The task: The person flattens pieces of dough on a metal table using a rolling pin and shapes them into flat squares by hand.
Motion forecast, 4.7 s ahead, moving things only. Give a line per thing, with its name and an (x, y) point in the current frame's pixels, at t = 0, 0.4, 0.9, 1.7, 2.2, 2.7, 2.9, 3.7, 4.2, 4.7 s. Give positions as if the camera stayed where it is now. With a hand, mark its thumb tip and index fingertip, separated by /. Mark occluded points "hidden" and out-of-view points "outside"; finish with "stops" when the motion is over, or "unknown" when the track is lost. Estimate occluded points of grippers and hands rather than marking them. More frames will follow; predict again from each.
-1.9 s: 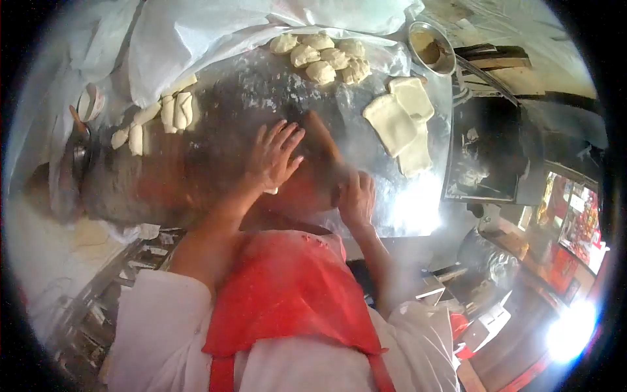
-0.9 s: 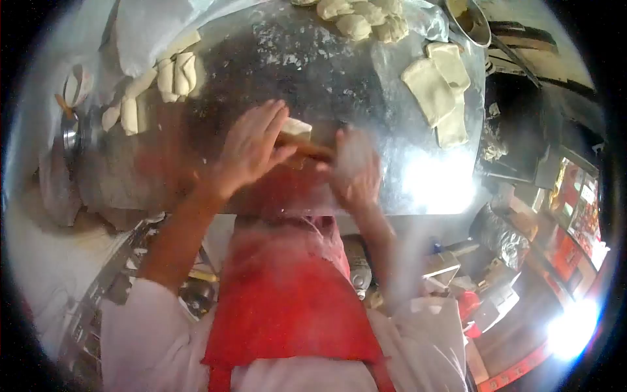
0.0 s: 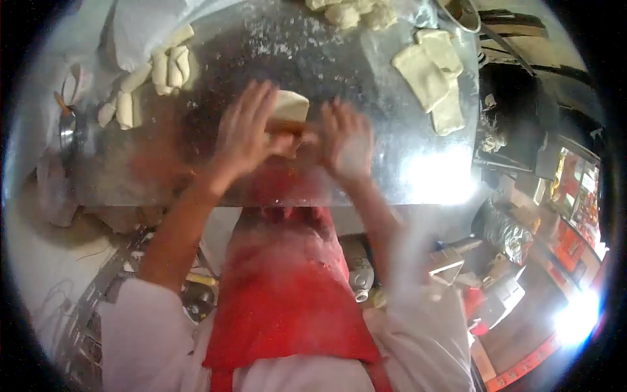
wooden rolling pin: (292, 128) (290, 170) (295, 182) (287, 136) (285, 114) (290, 93) (288, 126) (294, 190) (273, 155) (273, 138)
piece of dough: (286, 122) (285, 124) (287, 118) (281, 123) (282, 118) (282, 114) (285, 112) (287, 126) (268, 120) (271, 121)
left hand: (288, 135)/(275, 86) (278, 106)/(275, 84) (284, 135)/(282, 120) (262, 122)/(256, 87) (269, 91)/(256, 51) (276, 59)/(260, 24) (276, 122)/(261, 76) (263, 122)/(266, 116) (229, 119)/(216, 100) (256, 136)/(239, 97)
right hand: (313, 134)/(330, 104) (329, 179)/(319, 157) (331, 199)/(334, 173) (306, 147)/(327, 113) (306, 107)/(328, 76) (310, 75)/(334, 46) (306, 126)/(328, 97) (329, 199)/(329, 178) (311, 166)/(311, 138) (300, 138)/(316, 104)

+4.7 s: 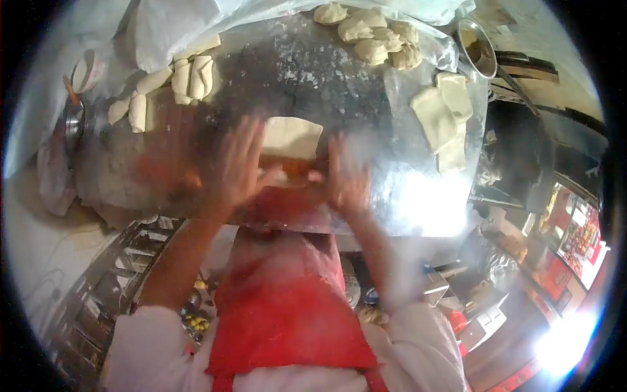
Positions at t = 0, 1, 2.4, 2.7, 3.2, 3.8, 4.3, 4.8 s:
wooden rolling pin: (291, 168) (297, 161) (363, 184) (318, 201) (275, 184) (264, 181) (373, 192) (350, 245)
piece of dough: (290, 150) (292, 147) (275, 159) (271, 153) (274, 151) (272, 149) (271, 151) (432, 211)
left hand: (274, 164)/(263, 123) (287, 167)/(268, 118) (233, 152)/(234, 145) (232, 148)/(224, 125) (268, 198)/(264, 154) (237, 199)/(230, 165) (244, 137)/(239, 126) (433, 211)/(431, 200)
right hand: (315, 169)/(334, 138) (316, 173)/(336, 139) (372, 218)/(385, 203) (340, 233)/(346, 209) (297, 215)/(304, 186) (275, 220)/(267, 188) (366, 226)/(382, 207) (347, 272)/(359, 260)

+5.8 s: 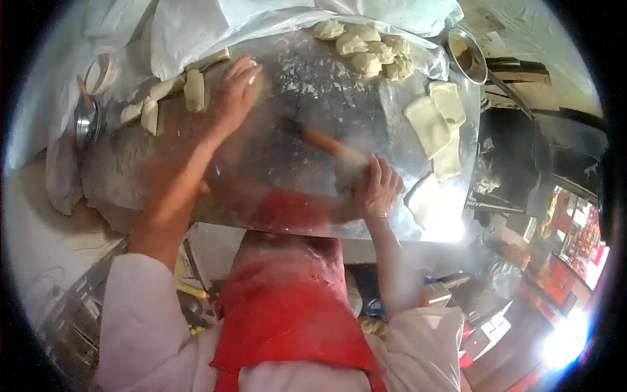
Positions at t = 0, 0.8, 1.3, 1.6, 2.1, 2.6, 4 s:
wooden rolling pin: (343, 153) (363, 147) (365, 165) (322, 169) (313, 136) (314, 133) (339, 69)
piece of dough: (251, 86) (302, 128) (294, 150) (289, 163) (292, 157) (292, 153) (296, 148)
left hand: (250, 86)/(263, 67) (297, 137)/(304, 110) (313, 149)/(307, 119) (291, 117)/(276, 83) (299, 92)/(296, 67) (297, 89)/(299, 68) (290, 133)/(289, 118)
right hand: (363, 175)/(372, 155) (374, 174)/(384, 155) (378, 199)/(389, 181) (340, 190)/(348, 165) (323, 146)/(346, 116) (330, 151)/(335, 131) (298, 163)/(333, 127)

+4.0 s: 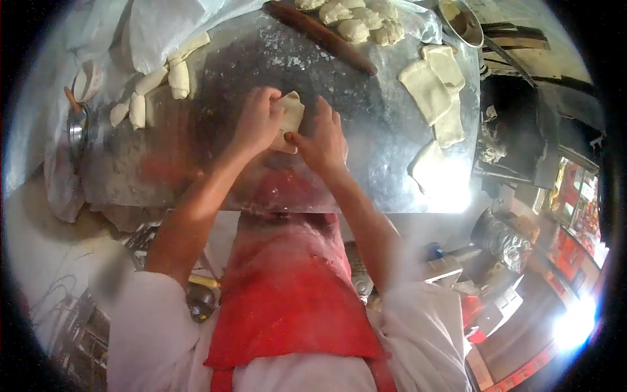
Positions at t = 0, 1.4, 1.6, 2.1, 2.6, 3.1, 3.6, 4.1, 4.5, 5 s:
wooden rolling pin: (323, 37) (355, 112) (358, 110) (361, 107) (295, 160) (283, 121) (288, 104) (292, 99) (300, 149) (284, 154)
piece of dough: (287, 122) hidden (326, 121) (303, 138) (277, 140) (278, 126) (281, 120) (283, 123) (291, 131) (289, 139)
left hand: (279, 108)/(276, 93) (322, 126)/(315, 98) (320, 122)/(313, 98) (317, 111)/(296, 79) (270, 119)/(250, 86) (282, 105)/(269, 67) (284, 80)/(266, 46) (285, 73)/(272, 41) (315, 118)/(291, 61) outside/(496, 246)
right hand: (290, 138)/(323, 98) (374, 146)/(382, 127) (374, 147)/(381, 127) (373, 141)/(386, 118) (325, 174)/(328, 151) (308, 122)/(326, 95) (312, 99)/(330, 72) (309, 80)/(326, 55) (321, 156)/(327, 133) (322, 157)/(328, 131)

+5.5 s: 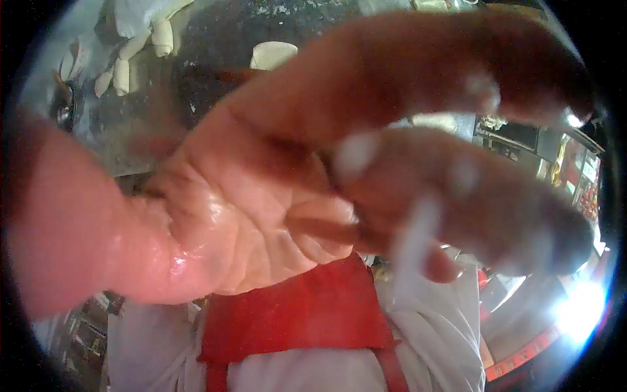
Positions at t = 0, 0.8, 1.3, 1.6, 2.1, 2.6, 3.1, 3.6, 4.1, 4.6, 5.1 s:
wooden rolling pin: (250, 75) (250, 75) (250, 75) (250, 75) (250, 75) (250, 75) (250, 75) (250, 75) (250, 75) (282, 81) (279, 101)
right hand: (320, 99)/(318, 74) (422, 40)/(439, 15) unknown

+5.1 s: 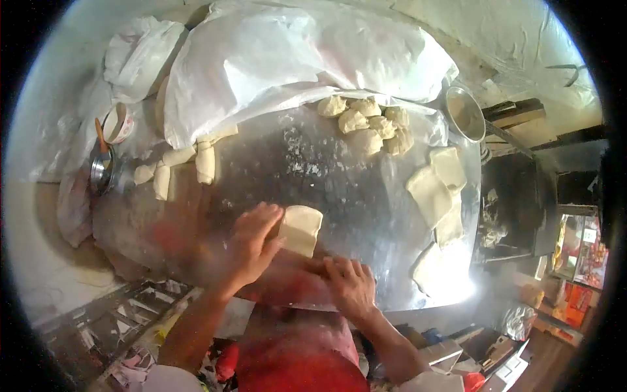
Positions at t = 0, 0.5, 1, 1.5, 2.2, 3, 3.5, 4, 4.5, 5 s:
wooden rolling pin: (302, 261) (294, 252) (303, 248) (305, 277) (286, 238) (293, 250) (294, 260) (308, 287) (323, 297) (313, 232)
piece of dough: (299, 235) (297, 234) (301, 234) (285, 233) (286, 233) (287, 228) (286, 232) (293, 229) (307, 258) (307, 254)
left hand: (279, 239)/(280, 210) (286, 248)/(280, 209) (296, 220)/(295, 206) (252, 236)/(248, 226) (267, 215)/(251, 184) (283, 248)/(259, 205) (287, 272)/(256, 231) (282, 218)/(274, 211) (304, 289)/(308, 273) (301, 216)/(282, 180)
right hand: (327, 281)/(329, 258) (302, 273)/(325, 239) (322, 266)/(324, 246) (335, 297)/(338, 279) (304, 236)/(323, 203) (302, 257)/(327, 224) (312, 273)/(318, 247) (344, 291)/(343, 272) (347, 305)/(347, 292) (329, 221)/(352, 192)

